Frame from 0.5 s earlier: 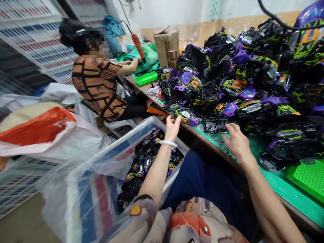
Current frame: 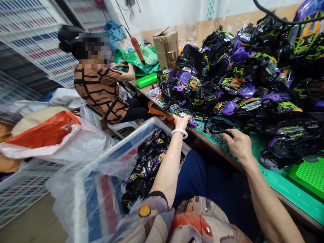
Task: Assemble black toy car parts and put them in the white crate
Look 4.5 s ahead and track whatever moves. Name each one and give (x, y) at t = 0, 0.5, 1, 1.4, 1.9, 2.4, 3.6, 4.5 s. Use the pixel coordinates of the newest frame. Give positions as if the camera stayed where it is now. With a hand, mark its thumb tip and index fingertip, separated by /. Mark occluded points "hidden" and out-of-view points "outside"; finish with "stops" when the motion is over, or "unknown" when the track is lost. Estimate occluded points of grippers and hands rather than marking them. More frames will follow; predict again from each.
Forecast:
black and purple toy car body: (184, 120) (185, 126) (192, 137) (192, 140) (150, 155) hidden hidden hidden
black and purple toy car body: (219, 127) (222, 133) (214, 134) (217, 138) (164, 156) hidden hidden hidden
black and purple toy car body: hidden (175, 104) (175, 104) (175, 104) (175, 104) (174, 102) (172, 125) (152, 151)
black and purple toy car body: hidden (201, 116) (201, 116) (201, 116) (201, 116) (201, 116) (202, 125) (168, 150)
right hand: (223, 133)/(223, 131) (227, 138)/(227, 137) (220, 142)/(218, 140) (218, 147)/(217, 143) (175, 155)/(173, 147) (205, 127)/(214, 115) (214, 133)/(221, 129) (177, 158)/(178, 147)

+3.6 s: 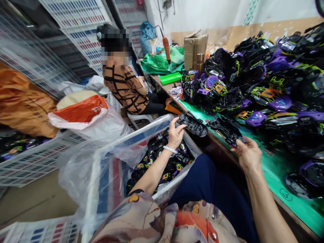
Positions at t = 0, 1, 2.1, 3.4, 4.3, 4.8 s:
black and purple toy car body: (192, 124) (167, 145) hidden hidden hidden hidden
black and purple toy car body: (225, 130) (185, 148) hidden hidden hidden hidden
black and purple toy car body: hidden (216, 103) (216, 102) (196, 126) (177, 147) hidden
black and purple toy car body: hidden (238, 99) (246, 100) (219, 134) (188, 154) hidden
left hand: (183, 128)/(186, 126) (162, 145)/(164, 141) (210, 114)/(215, 109) (187, 137)/(191, 133) (188, 131)/(190, 125) (203, 100)/(206, 89)
right hand: (236, 140)/(243, 138) (193, 157)/(195, 147) (256, 106)/(255, 105) (230, 141)/(230, 139) (205, 152)/(203, 147) (214, 134)/(211, 129)

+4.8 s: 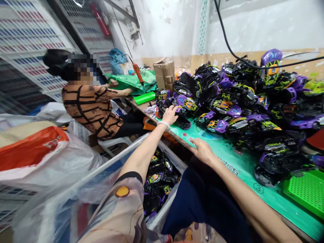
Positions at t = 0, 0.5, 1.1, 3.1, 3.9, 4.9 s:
black and purple toy car body: (180, 120) (181, 117) (178, 110) hidden hidden hidden
black and purple toy car body: (186, 103) (186, 99) (193, 97) hidden hidden hidden
black and purple toy car body: hidden hidden hidden (242, 129) (246, 127) (234, 162)
black and purple toy car body: hidden hidden hidden (276, 160) (282, 154) (283, 170)
left hand: (177, 116)/(178, 106) (176, 112)/(179, 106) (171, 110)/(171, 106) (172, 173)/(170, 169) (259, 148)/(260, 146) (219, 161)/(226, 159)
right hand: (192, 147)/(189, 142) (186, 104)/(191, 96) (194, 106)/(198, 96) unknown

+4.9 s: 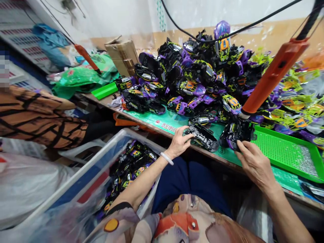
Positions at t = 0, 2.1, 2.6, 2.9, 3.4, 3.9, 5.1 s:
black and purple toy car body: (202, 137) (185, 161) (164, 179) hidden hidden hidden hidden
black and purple toy car body: (235, 134) (222, 142) (180, 165) (134, 189) hidden hidden hidden
black and purple toy car body: (205, 118) (205, 118) (205, 118) (205, 118) (205, 118) (202, 118) (184, 144)
black and purple toy car body: hidden hidden hidden (227, 134) (227, 134) (232, 134) (219, 149)
left hand: (189, 139)/(194, 136) (180, 139)/(183, 142) (148, 167)/(151, 173) unknown
right hand: (237, 152)/(235, 141) (219, 167)/(219, 156) (183, 191)/(173, 185) (146, 194)/(144, 186) (210, 145)/(209, 136) (218, 139)/(219, 136) (220, 162)/(223, 151)

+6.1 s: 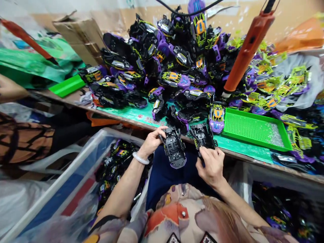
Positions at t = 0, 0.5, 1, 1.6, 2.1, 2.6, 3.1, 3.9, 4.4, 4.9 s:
black and purple toy car body: (174, 147) (157, 157) (110, 178) hidden hidden hidden hidden hidden hidden hidden
black and purple toy car body: (204, 140) (175, 152) (130, 173) hidden hidden hidden hidden hidden hidden hidden
black and purple toy car body: (178, 120) (178, 120) (178, 120) (178, 121) (181, 129) (170, 149) (165, 156) (164, 162) (156, 166) (106, 193)
black and purple toy car body: (195, 111) (195, 111) (195, 111) (192, 116) (197, 127) (189, 143) (183, 148) (183, 152) (173, 155) (121, 181)
left hand: (166, 140)/(164, 139) (144, 156)/(141, 153) (94, 169)/(93, 164) (178, 115)/(170, 107) (173, 123)/(170, 115) (163, 139)/(166, 133) (159, 145)/(164, 139) (156, 151)/(159, 145) (148, 156)/(151, 150) (104, 193)/(97, 188)
right hand: (201, 156)/(199, 148) (176, 173)/(170, 164) (149, 161)/(144, 155) (185, 124)/(187, 122) (196, 139)/(203, 137) (195, 162)/(194, 157) (190, 169)/(189, 165) (187, 172)/(186, 167) (177, 177)/(178, 174) (140, 186)/(128, 185)

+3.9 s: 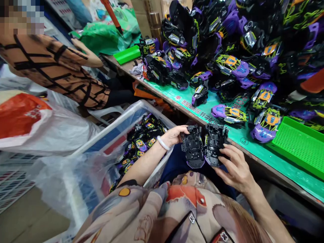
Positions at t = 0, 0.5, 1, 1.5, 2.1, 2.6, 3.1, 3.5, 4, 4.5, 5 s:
black and purple toy car body: (193, 146) (185, 147) (138, 152) hidden hidden hidden hidden hidden hidden hidden hidden
black and purple toy car body: (215, 144) (205, 144) (153, 147) hidden hidden hidden hidden hidden hidden hidden hidden
black and purple toy car body: (229, 114) (229, 114) (229, 114) (229, 114) (221, 109) (207, 125) (205, 127) (199, 137) (145, 150) (153, 142) hidden
black and purple toy car body: (267, 124) (267, 124) (267, 124) (268, 119) (266, 117) (241, 128) (234, 131) (225, 136) (162, 142) (164, 134) hidden
left hand: (188, 134)/(192, 130) (180, 136)/(183, 132) (137, 151)/(133, 145) (221, 122)/(225, 113) (230, 108)/(226, 103) (201, 111)/(211, 116) (197, 115)/(208, 118) (189, 126)/(199, 130) (136, 145)/(146, 143) (155, 136)/(154, 135) (208, 95)/(199, 89)
right hand: (216, 166)/(218, 161) (206, 165)/(208, 163) (165, 158)/(157, 153) (254, 126)/(272, 116) (259, 125)/(271, 114) (262, 134)/(252, 132) (252, 139)/(246, 135) (217, 156)/(233, 139) (162, 152)/(161, 149) (187, 136)/(189, 133) (243, 106)/(260, 93)

